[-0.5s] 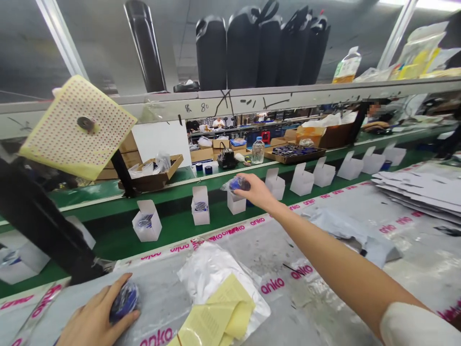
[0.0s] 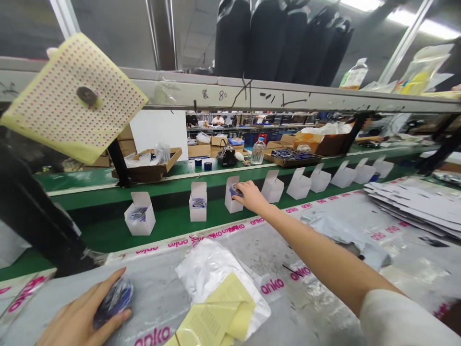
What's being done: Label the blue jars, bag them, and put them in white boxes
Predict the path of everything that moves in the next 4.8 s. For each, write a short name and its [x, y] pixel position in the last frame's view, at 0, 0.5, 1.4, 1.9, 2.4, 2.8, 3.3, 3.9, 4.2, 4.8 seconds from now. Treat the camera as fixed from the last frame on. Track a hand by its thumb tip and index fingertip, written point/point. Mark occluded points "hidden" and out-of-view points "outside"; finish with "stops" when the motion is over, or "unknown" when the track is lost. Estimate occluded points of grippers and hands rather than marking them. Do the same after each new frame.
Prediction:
blue jar in a clear bag: [236, 190] [230, 200] [221, 198] stops
blue jar in a clear bag: hidden hidden [139, 285] [247, 233] [247, 232] [281, 200] [261, 185] [252, 191] [247, 194] [247, 194]
blue jar in a clear bag: hidden hidden [70, 332] [121, 293] [155, 266] [176, 251] [179, 250] [179, 249] [178, 247] [241, 205]
right hand: [232, 195]/[233, 189] [233, 208]/[230, 200] [124, 316]/[126, 276] [243, 240]/[238, 219] [247, 243]/[240, 222] [276, 199]/[280, 193] [257, 183]/[259, 178] [251, 201]/[251, 190] [219, 223]/[213, 205] [238, 215]/[235, 203]

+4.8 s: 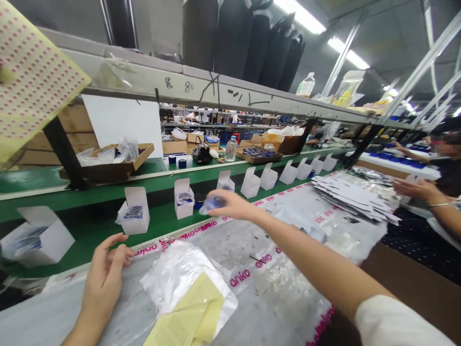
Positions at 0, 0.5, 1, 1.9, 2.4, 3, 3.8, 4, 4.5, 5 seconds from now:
blue jar in a clear bag: [212, 203] [262, 168] [254, 176] [241, 190] stops
blue jar with black lid: [200, 204] [200, 204] [200, 204] [194, 207] [184, 239] [163, 280] [131, 287] stops
yellow label sheets: [189, 314] [189, 314] [189, 314] [189, 314] [189, 314] [189, 314] [189, 314] outside outside outside
left hand: [123, 245]/[122, 236] [142, 244]/[136, 240] [143, 245]/[142, 245] [139, 248]/[143, 252] [166, 266]/[160, 243] [175, 292]/[163, 256] [140, 297]/[143, 270] [180, 334]/[186, 298] [174, 325]/[174, 304] [168, 339]/[175, 306]
right hand: [209, 213]/[206, 201] [256, 168]/[260, 162] [244, 191]/[246, 185] [190, 206]/[191, 198] [190, 257]/[187, 227] [178, 287]/[175, 249] [181, 274]/[181, 278] [186, 323]/[191, 308] [184, 319]/[174, 320] [182, 318]/[169, 333]

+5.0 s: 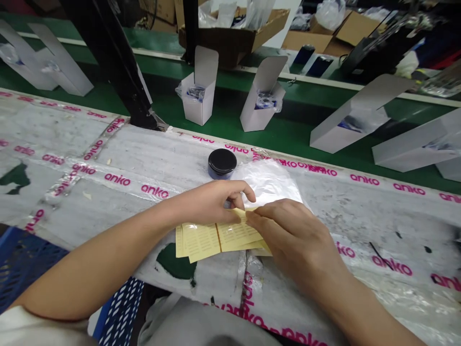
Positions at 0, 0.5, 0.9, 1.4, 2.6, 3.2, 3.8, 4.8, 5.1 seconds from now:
blue jar with black lid: [222, 164] [222, 164] [222, 164] [220, 163] [251, 190] stops
yellow label sheets: [222, 237] [220, 237] [227, 234] [234, 232] stops
left hand: [241, 220]/[255, 206] [247, 223]/[258, 201] [246, 222]/[262, 196] [224, 182]/[227, 149] [250, 194]/[262, 178] stops
right hand: [262, 220]/[245, 219] [254, 213]/[250, 220] [258, 207]/[259, 213] [276, 190]/[277, 187] [264, 197]/[259, 203] [264, 195]/[260, 201] stops

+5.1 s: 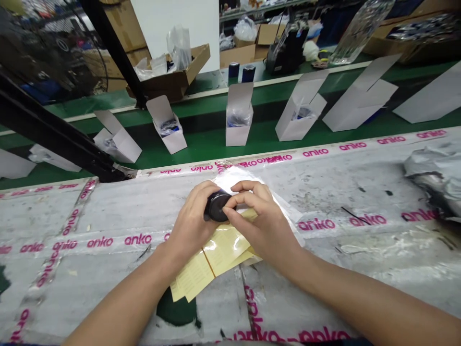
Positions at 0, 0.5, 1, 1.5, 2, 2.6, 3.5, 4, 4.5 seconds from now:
blue jar with black lid: [218, 207] [219, 206] [199, 193] [184, 187] stops
clear plastic bag: hidden hidden [236, 191] [229, 190] [237, 191] [231, 192] [283, 240] [227, 240] [211, 204]
left hand: [222, 210]/[224, 193] [225, 213]/[222, 190] [214, 204]/[199, 178] [219, 207]/[221, 188] [224, 207]/[220, 192] [231, 209]/[222, 220] [223, 212]/[222, 217] [194, 217]/[184, 225] [171, 188]/[168, 193]
right hand: [230, 208]/[227, 214] [231, 202]/[240, 199] [245, 180]/[243, 185] [231, 201]/[232, 204] [228, 215]/[227, 173] [247, 196]/[237, 203] [233, 206]/[231, 211] [207, 223]/[208, 218] [200, 183]/[199, 184]

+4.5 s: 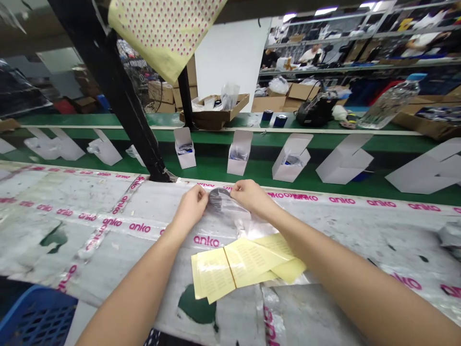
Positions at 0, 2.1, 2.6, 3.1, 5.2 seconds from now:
blue jar with black lid: [219, 199] hidden hidden [297, 154] [293, 156]

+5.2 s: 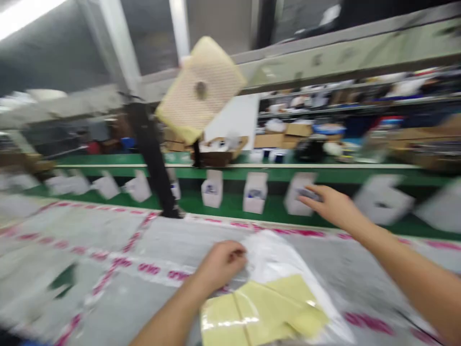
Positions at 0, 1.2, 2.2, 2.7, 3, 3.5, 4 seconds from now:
blue jar with black lid: [334, 204] [334, 204] [247, 254] [253, 257] [254, 261] [250, 259] [244, 254]
yellow label sheets: [261, 311] [261, 311] [261, 311] [261, 311] [261, 316] [267, 316] [254, 324]
left hand: [247, 262]/[252, 258] [251, 257]/[251, 259] [235, 241]/[242, 229] [258, 273]/[256, 233] [261, 275]/[258, 236] [274, 277]/[255, 230] [257, 268]/[257, 230]
right hand: [291, 183]/[294, 178] [344, 191]/[337, 181] [259, 273]/[247, 244] [291, 270]/[290, 270] [299, 291]/[303, 296] [296, 274]/[294, 277] [282, 302]/[286, 294]

